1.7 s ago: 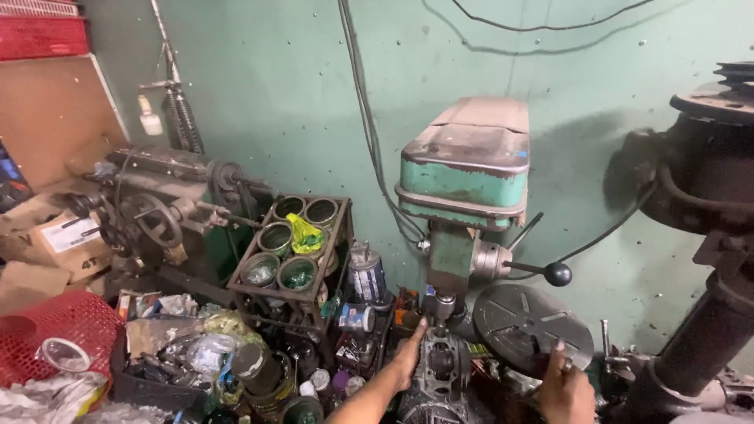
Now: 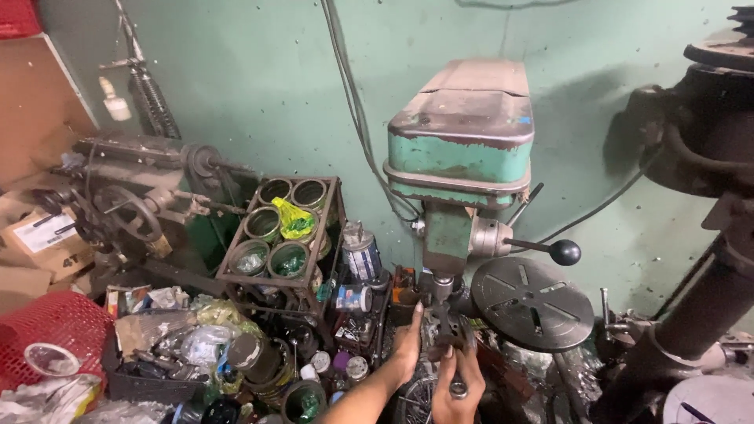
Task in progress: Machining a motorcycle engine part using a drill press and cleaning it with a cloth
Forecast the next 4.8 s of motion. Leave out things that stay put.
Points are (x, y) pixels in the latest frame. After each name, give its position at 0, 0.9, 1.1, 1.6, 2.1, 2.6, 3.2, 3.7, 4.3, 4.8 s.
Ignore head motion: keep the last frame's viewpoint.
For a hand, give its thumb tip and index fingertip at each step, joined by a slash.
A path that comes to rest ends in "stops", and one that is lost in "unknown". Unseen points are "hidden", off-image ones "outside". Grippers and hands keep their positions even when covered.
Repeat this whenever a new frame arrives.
grey finned motorcycle cylinder head: (444, 332) (439, 343) (446, 343) (456, 346) (453, 347) (456, 345) (444, 378) (445, 398) (510, 397) (522, 391)
steel combination wrench: (458, 379) (382, 379) (396, 376) (411, 379) (409, 384) (428, 380) (396, 384) (539, 296) (545, 317) (545, 317)
left hand: (419, 305)/(416, 337) (429, 309)/(427, 340) (426, 309)/(421, 339) (410, 326)/(420, 307) (424, 329)/(419, 310) (414, 336)/(420, 330) (419, 362)/(416, 388) (435, 347)/(411, 369) (489, 361)/(494, 351) (505, 396)/(515, 340)
right hand: (451, 350)/(432, 356) (410, 351)/(418, 352) (387, 348)/(392, 352) (399, 353)/(404, 356) (396, 358)/(404, 362) (415, 359)/(410, 354) (377, 354)/(393, 366) (523, 336)/(514, 307) (521, 385)/(475, 387) (577, 362)/(516, 342)

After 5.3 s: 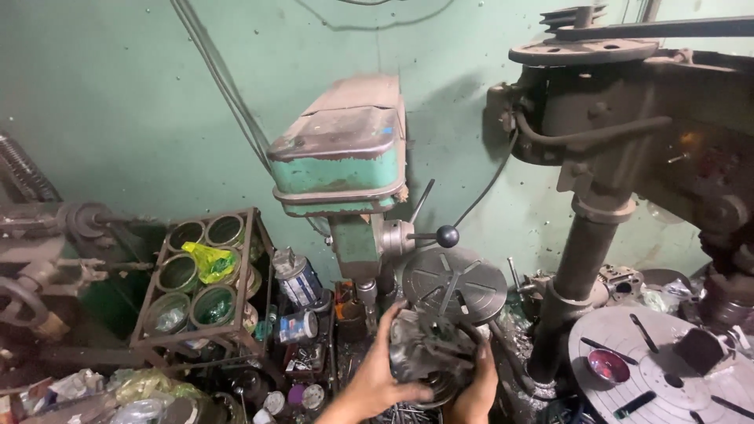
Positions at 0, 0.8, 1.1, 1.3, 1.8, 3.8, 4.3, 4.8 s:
grey finned motorcycle cylinder head: (430, 350) (398, 372) (399, 374) (397, 374) (391, 384) outside outside outside
left hand: (425, 390)/(400, 302) (393, 395)/(400, 324) (394, 398)/(401, 323) (393, 399)/(403, 325) (383, 408)/(402, 341) outside/(436, 401) outside/(440, 416) outside/(432, 393)
right hand: (483, 347)/(462, 323) (425, 375)/(423, 358) (431, 376)/(423, 361) (432, 377)/(423, 361) (425, 395)/(426, 386) unknown

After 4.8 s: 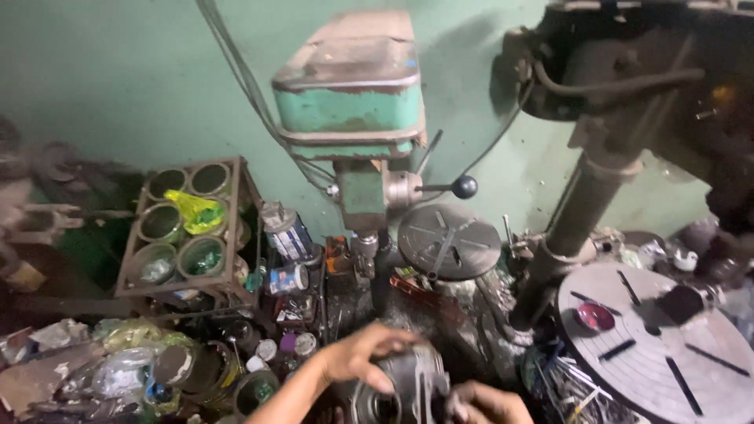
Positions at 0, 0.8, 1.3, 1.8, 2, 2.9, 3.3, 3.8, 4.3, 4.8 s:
grey finned motorcycle cylinder head: (406, 386) (402, 365) (406, 355) (392, 352) (388, 354) (362, 347) (363, 346) (359, 347) (383, 356) (392, 339)
dirty brown cloth: hidden hidden hidden hidden hidden (483, 411) outside (432, 372) (402, 323) (414, 318)
left hand: (393, 385)/(433, 343) (416, 334)/(413, 339) (409, 328)/(405, 322) (405, 328)/(398, 306) (398, 324)/(392, 304) (389, 347)/(374, 307) (385, 349)/(370, 313) (382, 340)/(360, 308) (387, 331)/(391, 329) (410, 330)/(398, 321)

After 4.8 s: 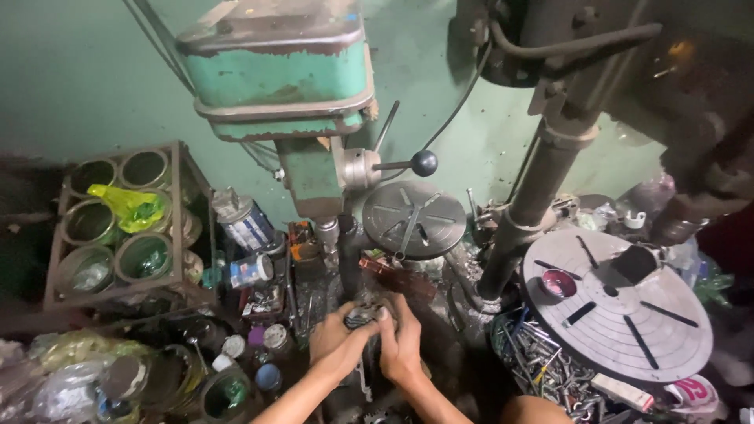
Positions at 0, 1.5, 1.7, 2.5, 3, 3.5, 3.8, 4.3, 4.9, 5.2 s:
grey finned motorcycle cylinder head: (362, 330) (329, 327) (322, 322) (309, 330) (306, 328) (298, 328) (304, 331) (321, 321) (319, 321) (324, 319)
dirty brown cloth: (382, 309) (448, 352) (454, 347) (457, 340) stops
slim steel hand tool: hidden hidden hidden hidden hidden (361, 337) (370, 288) (363, 373) (348, 379) (347, 377)
left hand: (380, 318)/(368, 309) (341, 338)/(324, 303) (332, 337)/(315, 302) (317, 342)/(299, 315) (316, 342)/(296, 316) (310, 339)/(287, 314) (317, 331)/(293, 315) (332, 332)/(312, 301) (329, 334)/(312, 296) (336, 333)/(322, 299)
right hand: (384, 307)/(375, 298) (449, 325)/(459, 310) (456, 309)/(472, 299) (387, 361)/(390, 354) (354, 359)/(356, 358) (356, 334)/(359, 334) (364, 292)/(369, 289) (365, 385)/(370, 395) (356, 388)/(349, 390) (353, 378)/(354, 394)

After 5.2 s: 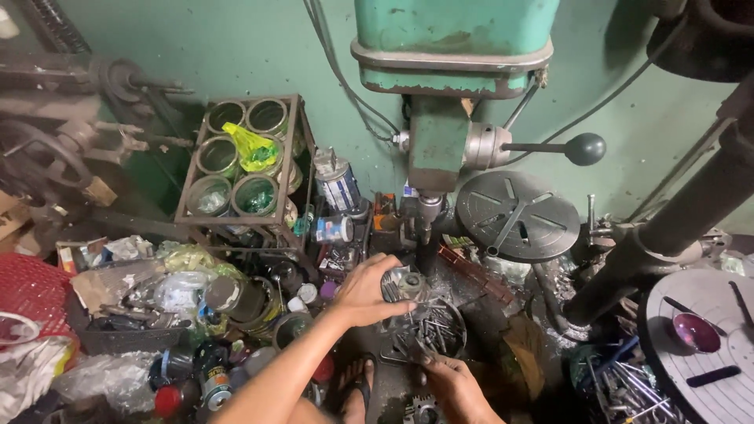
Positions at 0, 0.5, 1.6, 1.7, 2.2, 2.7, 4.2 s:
slim steel hand tool: (412, 352) (419, 352) (428, 353) (430, 355) (428, 356) (429, 354) (431, 349)
left hand: (412, 306)/(404, 270) (417, 307)/(405, 263) (422, 313)/(409, 266) (423, 313)/(409, 264) (424, 313)/(411, 268) (422, 311)/(410, 269) (422, 307)/(410, 287)
right hand: (419, 355)/(417, 370) (426, 357)/(425, 372) (426, 371)/(418, 352) (425, 371)/(419, 351) (421, 369)/(413, 351) (434, 373)/(421, 344) (430, 366)/(426, 367)

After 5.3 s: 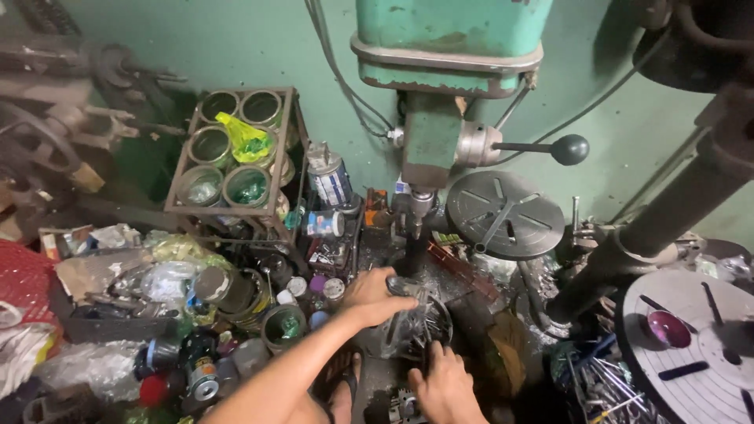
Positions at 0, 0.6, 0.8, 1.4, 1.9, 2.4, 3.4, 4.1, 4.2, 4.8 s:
grey finned motorcycle cylinder head: (404, 309) (399, 288) (435, 287) (500, 293) (520, 297) (523, 280) (455, 351) (481, 323) stops
left hand: (418, 303)/(399, 276) (392, 287)/(382, 278) (418, 301)/(404, 281) (427, 279)/(399, 258) (439, 284)/(407, 256) (449, 297)/(417, 252) (405, 382)/(382, 349) (515, 416)/(512, 415) (526, 420)/(524, 419) (541, 394)/(544, 394)
right hand: (414, 368)/(426, 363) (436, 367)/(441, 369) (460, 379)/(464, 383) (451, 297)/(443, 290) (476, 297)/(483, 291) (469, 310)/(472, 306) (517, 267)/(519, 263) (539, 255)/(542, 250) (538, 256)/(540, 250) (553, 255)/(558, 247)

